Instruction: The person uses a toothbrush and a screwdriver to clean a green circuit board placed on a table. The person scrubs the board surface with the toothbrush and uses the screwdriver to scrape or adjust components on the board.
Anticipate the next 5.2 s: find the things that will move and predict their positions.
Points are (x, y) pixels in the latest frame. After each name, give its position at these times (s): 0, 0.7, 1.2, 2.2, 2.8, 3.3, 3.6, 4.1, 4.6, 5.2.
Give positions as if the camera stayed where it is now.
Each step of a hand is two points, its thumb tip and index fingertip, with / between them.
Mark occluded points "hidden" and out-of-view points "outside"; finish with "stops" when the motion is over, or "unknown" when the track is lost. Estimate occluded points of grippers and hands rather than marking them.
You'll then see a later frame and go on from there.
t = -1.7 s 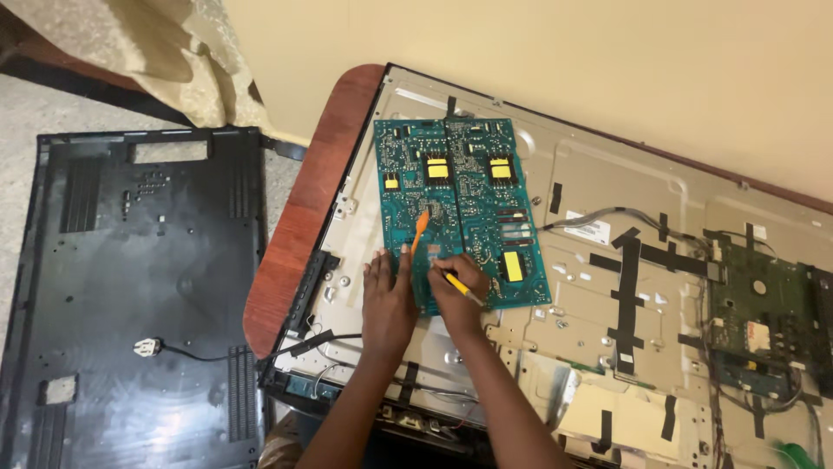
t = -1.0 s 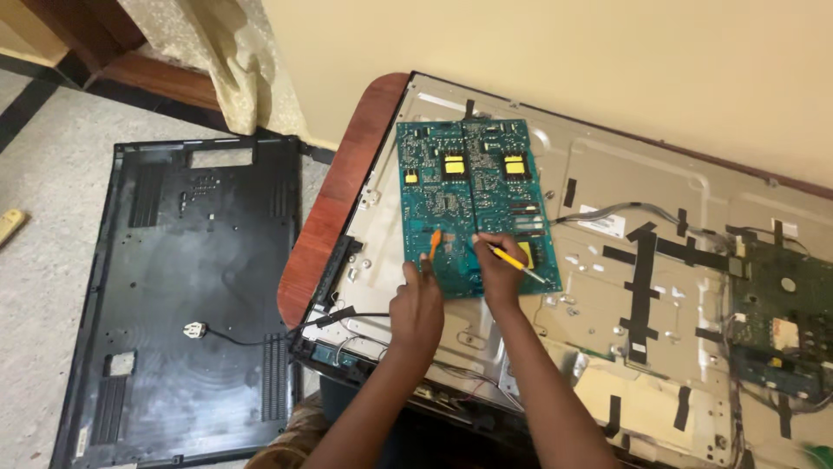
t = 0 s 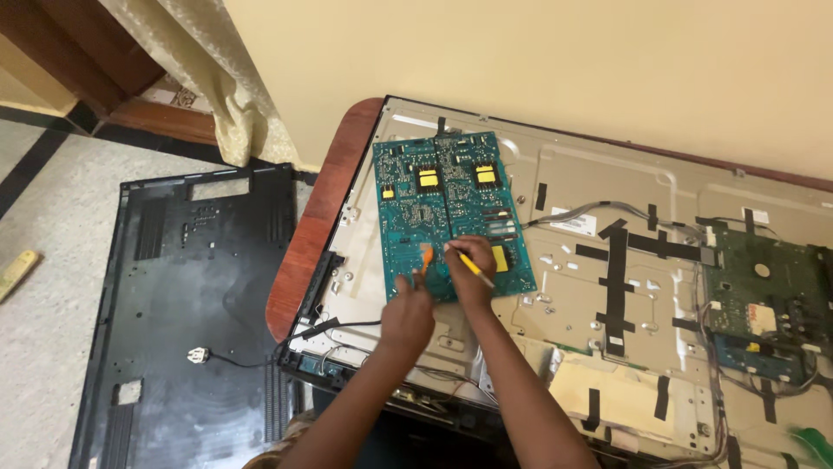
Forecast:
orange toothbrush: (424, 267) (396, 230) (396, 225) (398, 225) (399, 225) (401, 220) (403, 221) (403, 226) stops
left hand: (416, 303)/(409, 271) (399, 272)/(386, 238) (397, 266)/(387, 238) (396, 264)/(388, 234) (399, 266)/(390, 236) stops
right hand: (447, 247)/(453, 241) (447, 260)/(449, 260) (447, 258)/(448, 257) (440, 255)/(443, 252) (442, 254)/(445, 253) stops

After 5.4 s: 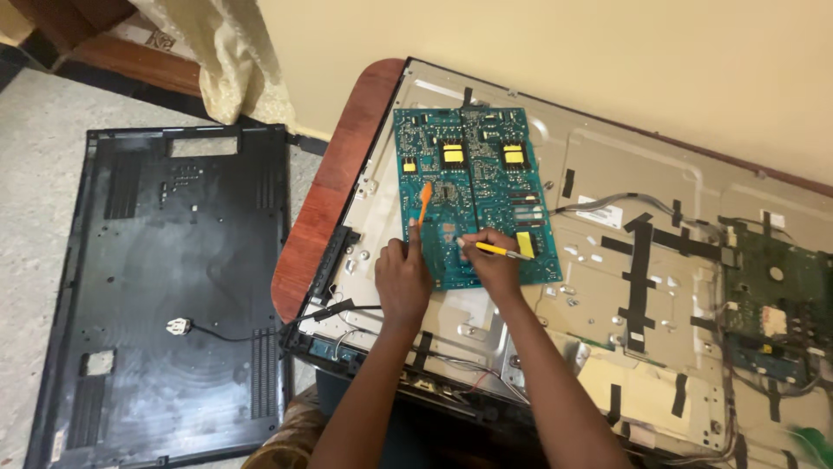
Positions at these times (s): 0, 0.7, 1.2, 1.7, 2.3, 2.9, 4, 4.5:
orange toothbrush: (423, 210) (423, 203) (423, 210) (441, 212) (444, 261) (412, 236) (412, 224) (417, 225)
yellow screwdriver: (493, 249) (494, 244) (494, 250) (498, 247) (496, 256) (488, 257) (478, 264) (478, 257)
left hand: (414, 257)/(413, 223) (413, 256)/(411, 221) (414, 255)/(411, 220) (423, 260)/(426, 225) (428, 291)/(427, 262) (407, 276)/(400, 247) (411, 269)/(401, 234) (410, 271)/(402, 237)
right hand: (463, 241)/(464, 239) (465, 239)/(467, 239) (465, 238)/(468, 238) (474, 235)/(476, 235) (482, 237)/(487, 236) (468, 246)/(471, 241) (460, 248)/(462, 243) (459, 245)/(463, 243)

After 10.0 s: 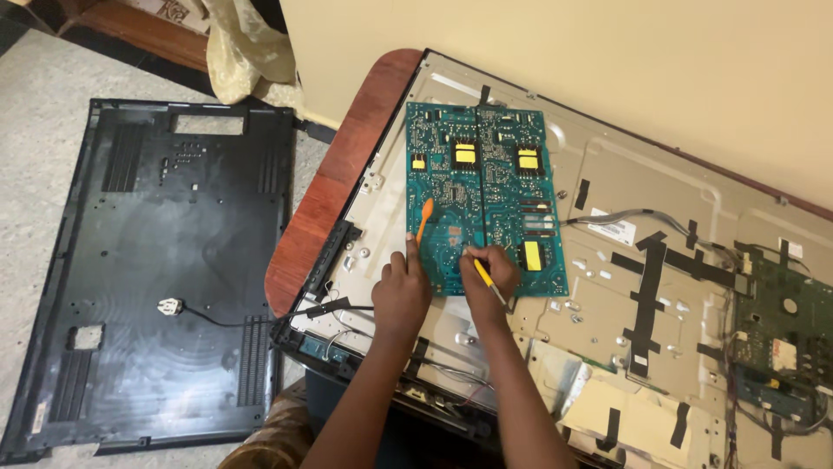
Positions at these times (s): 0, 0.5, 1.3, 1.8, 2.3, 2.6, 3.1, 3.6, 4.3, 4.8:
orange toothbrush: (422, 225) (420, 221) (422, 223) (425, 225) (448, 262) (440, 265) (394, 226) (399, 222) (403, 221) (407, 224)
yellow screwdriver: (484, 274) (479, 271) (482, 276) (489, 273) (501, 273) (485, 279) (494, 260) (490, 265) stops
left hand: (413, 273)/(406, 239) (413, 274)/(405, 238) (414, 272)/(406, 237) (412, 272)/(406, 238) (428, 294)/(428, 258) (427, 293)/(424, 260) (390, 264)/(377, 234) (396, 264)/(385, 232) stops
right hand: (468, 256)/(471, 255) (464, 257)/(470, 255) (460, 257)/(465, 255) (463, 256)/(468, 254) (481, 247)/(486, 246) (477, 254)/(482, 250) (471, 252)/(472, 248) stops

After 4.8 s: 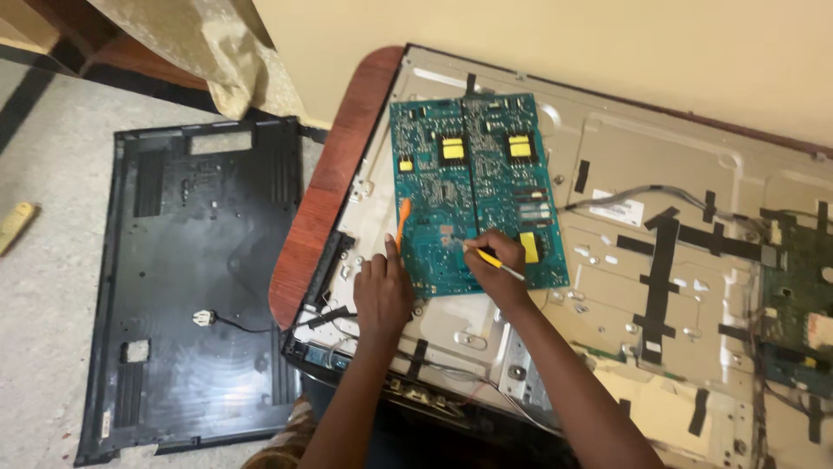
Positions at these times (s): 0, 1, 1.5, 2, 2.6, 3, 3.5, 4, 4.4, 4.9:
orange toothbrush: (401, 225) (401, 224) (416, 231) (432, 249) (405, 210) (407, 206) (417, 204) (418, 205) (419, 200) (419, 198)
yellow screwdriver: (491, 259) (471, 277) (487, 277) (486, 279) (480, 271) (464, 277) (458, 279) (451, 280) (451, 272) (479, 275)
left hand: (394, 264)/(384, 235) (397, 266)/(388, 237) (405, 270)/(404, 237) (426, 304)/(420, 260) (407, 254)/(389, 221) (411, 249)/(393, 216) (406, 253)/(402, 213) stops
right hand: (467, 250)/(470, 246) (458, 261)/(460, 258) (473, 260)/(478, 248) (471, 257)/(476, 246) (466, 254)/(472, 246) (461, 253)/(464, 250) (455, 260)/(459, 256) (447, 260)/(453, 254) (445, 259)/(451, 251) (465, 258)/(467, 253)

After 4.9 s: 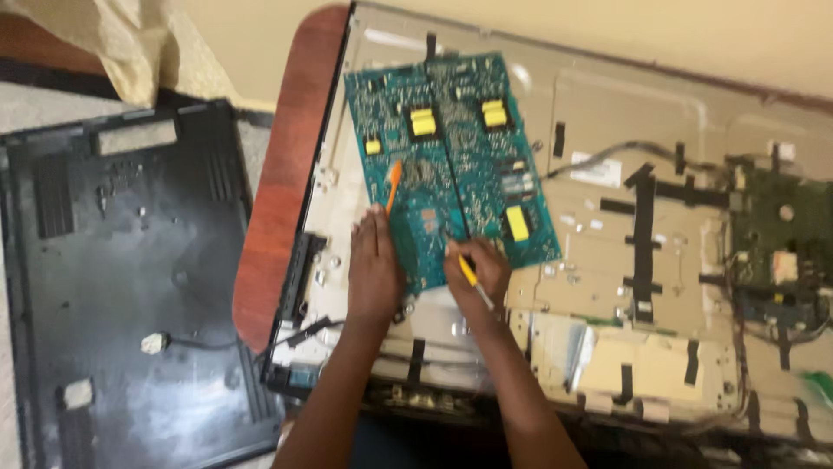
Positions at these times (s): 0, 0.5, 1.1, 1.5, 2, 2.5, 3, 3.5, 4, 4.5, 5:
orange toothbrush: (392, 194) (397, 198) (397, 205) (395, 190) (395, 191) (396, 194) (397, 191) (398, 196) (399, 196) (398, 194) (429, 244)
yellow screwdriver: (469, 272) (470, 269) (472, 272) (469, 254) (461, 248) (461, 260) (455, 260) (450, 269) (452, 266) (452, 267) (482, 260)

